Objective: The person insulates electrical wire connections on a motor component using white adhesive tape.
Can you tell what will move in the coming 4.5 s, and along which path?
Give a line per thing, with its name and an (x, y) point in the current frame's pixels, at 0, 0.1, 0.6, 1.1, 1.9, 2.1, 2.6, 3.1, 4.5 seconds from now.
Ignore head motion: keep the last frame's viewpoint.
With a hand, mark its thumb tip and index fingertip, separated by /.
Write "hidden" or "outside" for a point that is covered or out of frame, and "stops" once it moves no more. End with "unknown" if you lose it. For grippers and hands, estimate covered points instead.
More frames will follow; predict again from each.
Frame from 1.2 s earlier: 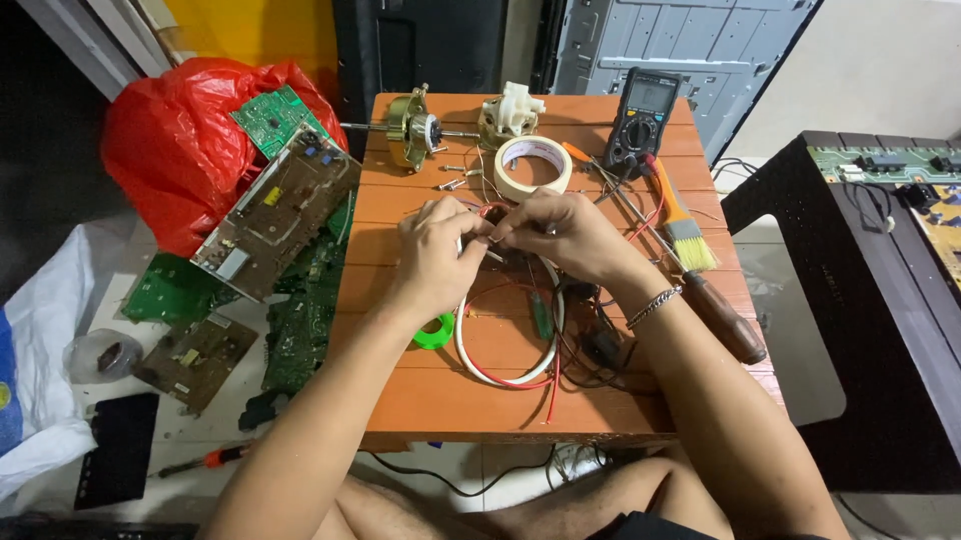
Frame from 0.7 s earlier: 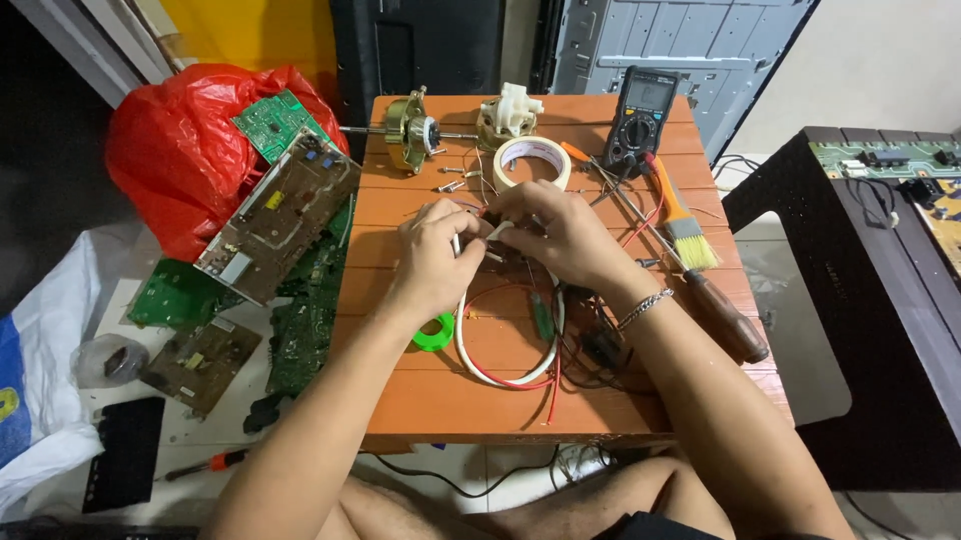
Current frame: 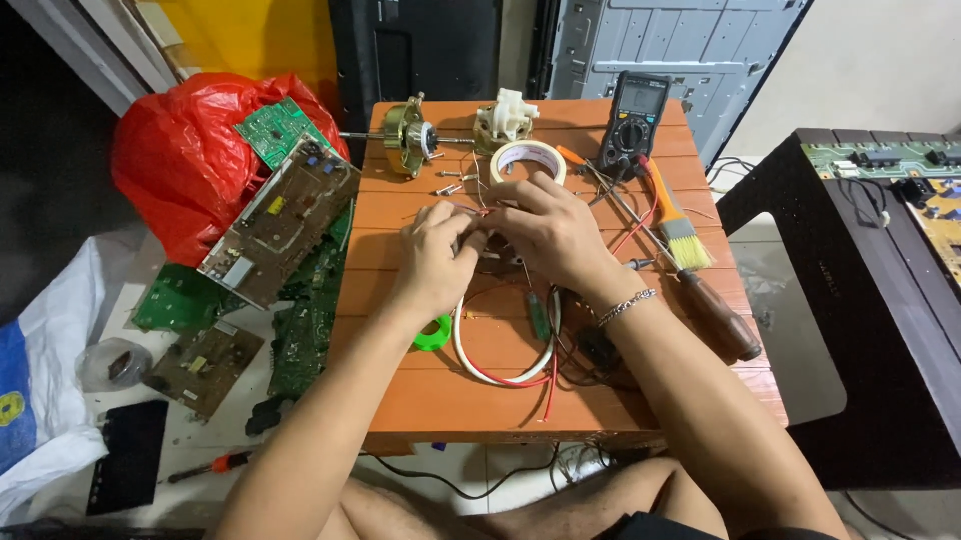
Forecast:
roll of white masking tape: (527, 168) (527, 168) (527, 168) (527, 168) (527, 168) (527, 168) (527, 168) (527, 168) (520, 147)
left hand: (480, 236)/(477, 241) (484, 238)/(477, 236) (479, 237)/(483, 235) (486, 245)/(483, 240) (471, 256)/(475, 218) (475, 271)/(477, 229) (480, 248)/(487, 240) (494, 238)/(490, 235) (530, 181)/(523, 168)
right hand: (492, 213)/(489, 221) (501, 212)/(489, 221) (510, 218)/(516, 225) (504, 236)/(503, 232) (504, 240)/(512, 228) (494, 247)/(504, 240) (497, 240)/(510, 239) (580, 175)/(573, 137) (565, 157)/(560, 135)

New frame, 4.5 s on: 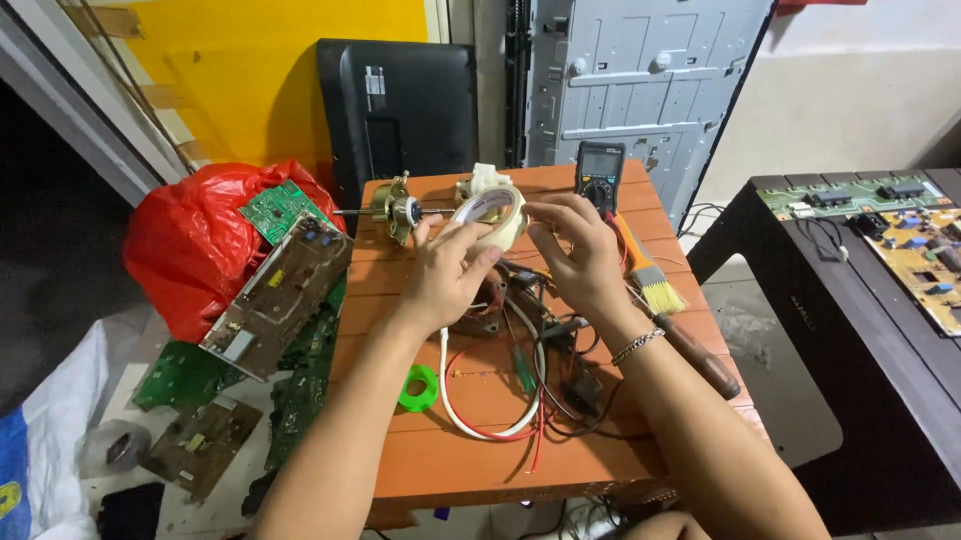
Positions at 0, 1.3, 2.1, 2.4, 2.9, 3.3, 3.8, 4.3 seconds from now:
roll of white masking tape: (490, 219) (474, 208) (459, 213) (467, 211) (478, 235) (460, 245) (514, 230) (520, 242)
left hand: (502, 248)/(496, 236) (495, 252)/(504, 221) (491, 245)/(491, 231) (496, 244)/(495, 235) (496, 239)/(489, 262) (478, 245)/(466, 261) (463, 242)/(465, 199) (463, 316)/(467, 304)
right hand: (531, 226)/(524, 207) (507, 243)/(542, 211) (522, 239)/(542, 185) (508, 241)/(514, 235) (498, 245)/(503, 249) (499, 272)/(503, 270) (521, 265)/(535, 257) (508, 296)/(497, 287)

